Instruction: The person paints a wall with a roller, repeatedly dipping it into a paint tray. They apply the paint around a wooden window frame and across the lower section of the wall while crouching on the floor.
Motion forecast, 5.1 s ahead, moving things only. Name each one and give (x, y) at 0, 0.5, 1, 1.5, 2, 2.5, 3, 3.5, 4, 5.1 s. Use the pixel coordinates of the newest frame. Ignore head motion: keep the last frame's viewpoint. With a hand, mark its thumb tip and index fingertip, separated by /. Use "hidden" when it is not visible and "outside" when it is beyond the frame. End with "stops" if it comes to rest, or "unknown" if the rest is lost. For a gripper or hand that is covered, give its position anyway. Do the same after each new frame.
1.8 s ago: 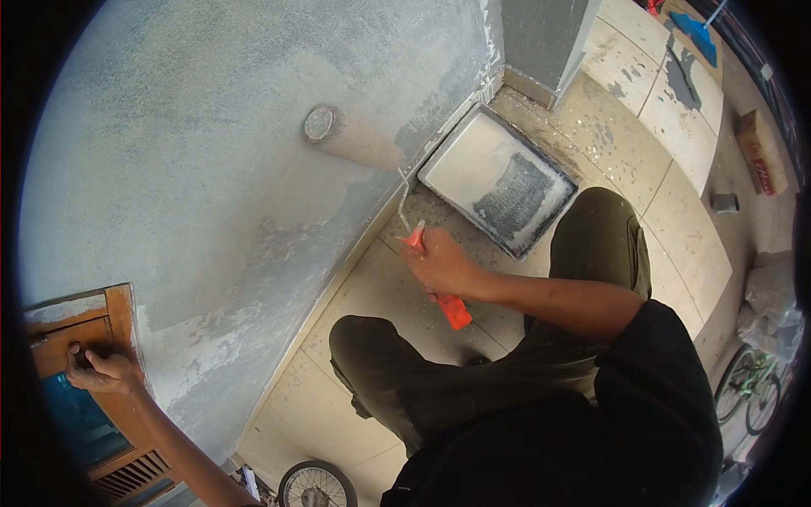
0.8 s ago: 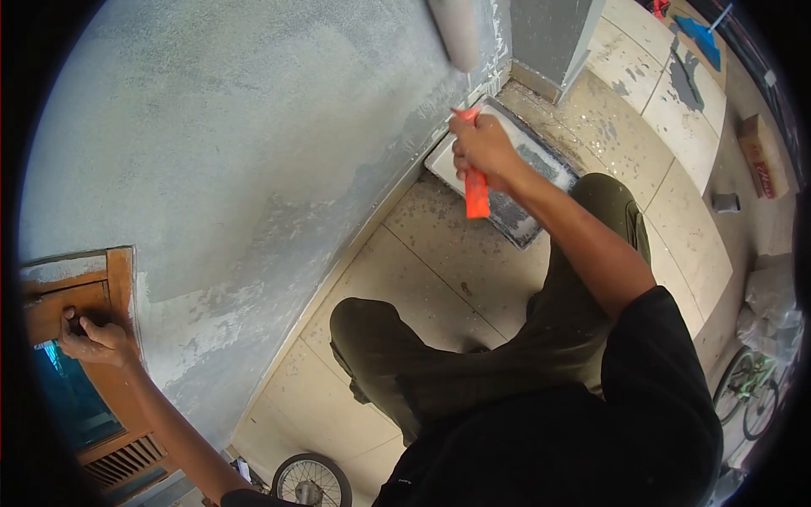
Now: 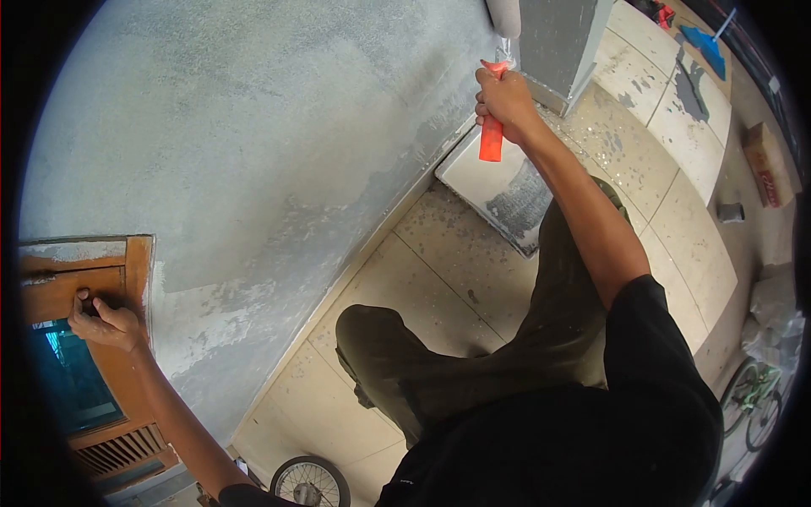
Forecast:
paint roller with orange handle: (504, 18) (418, 67) (433, 87) (497, 38) (401, 138) (511, 53) (407, 146) (508, 60) (478, 88) (507, 72)
right hand: (465, 83)/(470, 99) (428, 181)/(435, 193) (437, 191)/(442, 208) (477, 115)/(482, 127) (436, 226)/(446, 240) (484, 113)/(488, 122) (443, 231)/(447, 239) (484, 121)/(487, 127) (466, 158)/(469, 163) (483, 130)/(485, 138)

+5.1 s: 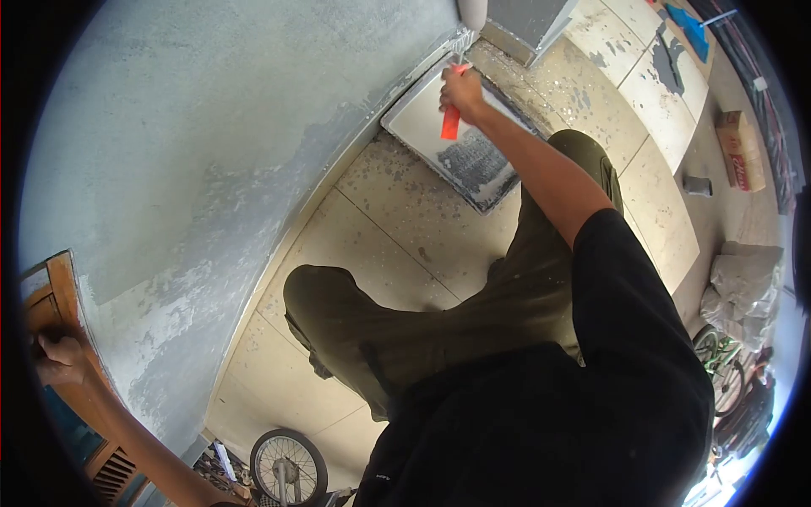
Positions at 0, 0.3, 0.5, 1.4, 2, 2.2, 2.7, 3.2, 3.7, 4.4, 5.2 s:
paint roller with orange handle: (473, 14) (403, 52) (468, 32) (452, 26) (478, 23) (416, 55) (462, 34) (424, 47) (441, 35) (464, 25) (468, 12)
right hand: (439, 75)/(440, 83) (401, 143)/(406, 150) (439, 76)/(441, 82) (429, 101)/(430, 110) (444, 74)/(446, 80) (407, 137)/(410, 150) (431, 94)/(434, 97) (404, 128)/(409, 133) (415, 111)/(418, 118) (434, 78)/(436, 82) (428, 68)/(429, 75)

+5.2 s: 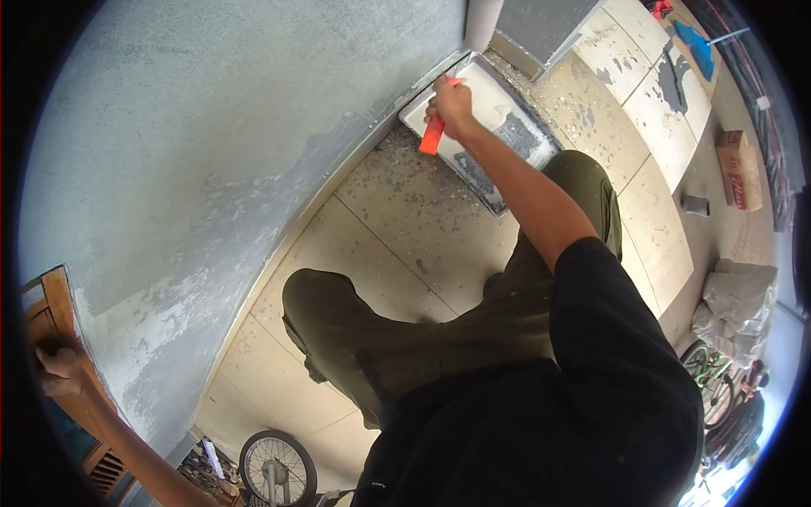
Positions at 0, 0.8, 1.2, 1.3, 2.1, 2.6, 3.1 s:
paint roller with orange handle: (482, 25) (486, 12) (505, 7) (502, 9) (481, 17) (408, 61) (371, 99)
right hand: (437, 81)/(437, 88) (443, 79)/(443, 84) (474, 73)/(474, 76) (475, 78)/(476, 81) (459, 97)/(460, 102) (411, 159)/(415, 167) (384, 192)/(392, 200)

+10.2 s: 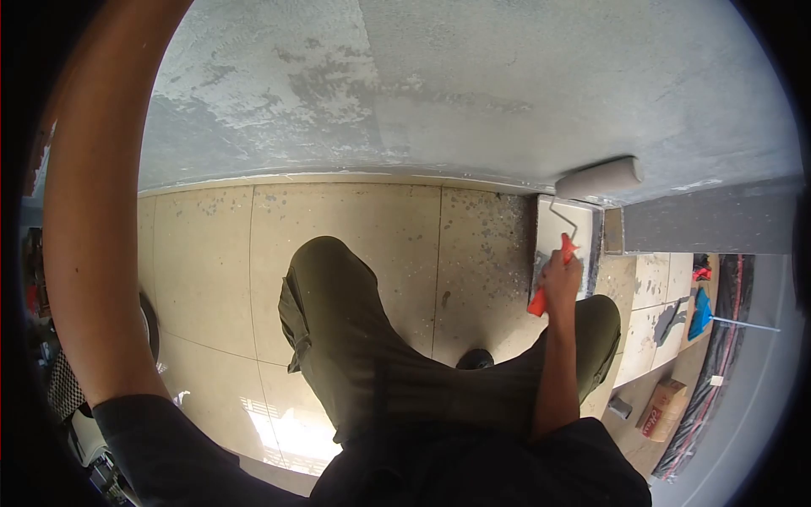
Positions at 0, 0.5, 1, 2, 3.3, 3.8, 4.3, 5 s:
paint roller with orange handle: hidden hidden (624, 186) (657, 199) (675, 195) (382, 127) (662, 192) (370, 121)

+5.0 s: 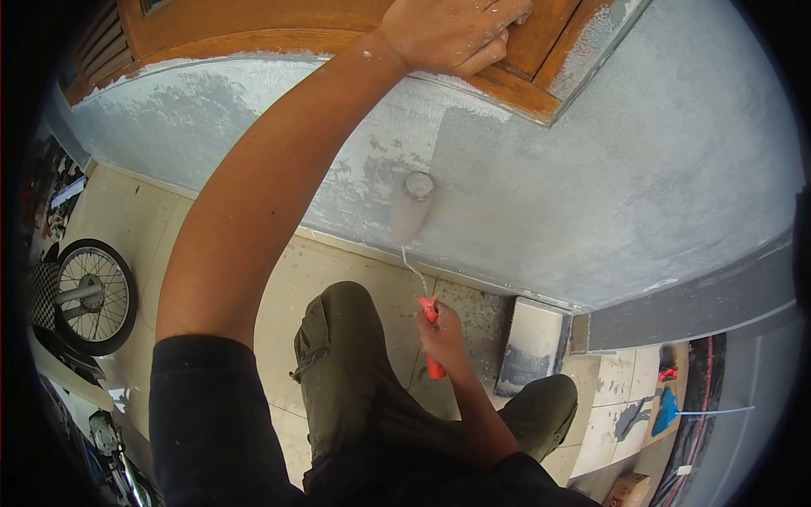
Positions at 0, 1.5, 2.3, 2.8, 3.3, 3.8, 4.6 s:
paint roller with orange handle: (412, 209) (582, 266) (403, 188) (639, 284) (520, 236) (543, 242) (448, 187)
left hand: (502, 34)/(516, 9) (502, 38)/(521, 14) (502, 34)/(522, 11) (502, 36)/(521, 11) (507, 33)/(525, 12) (497, 29)/(517, 12) outside
right hand: (418, 314)/(420, 321) (547, 341)/(549, 330) (421, 309)/(424, 310) (604, 333)/(600, 340) (481, 332)/(488, 331) (521, 341)/(519, 327) (435, 315)/(439, 311)

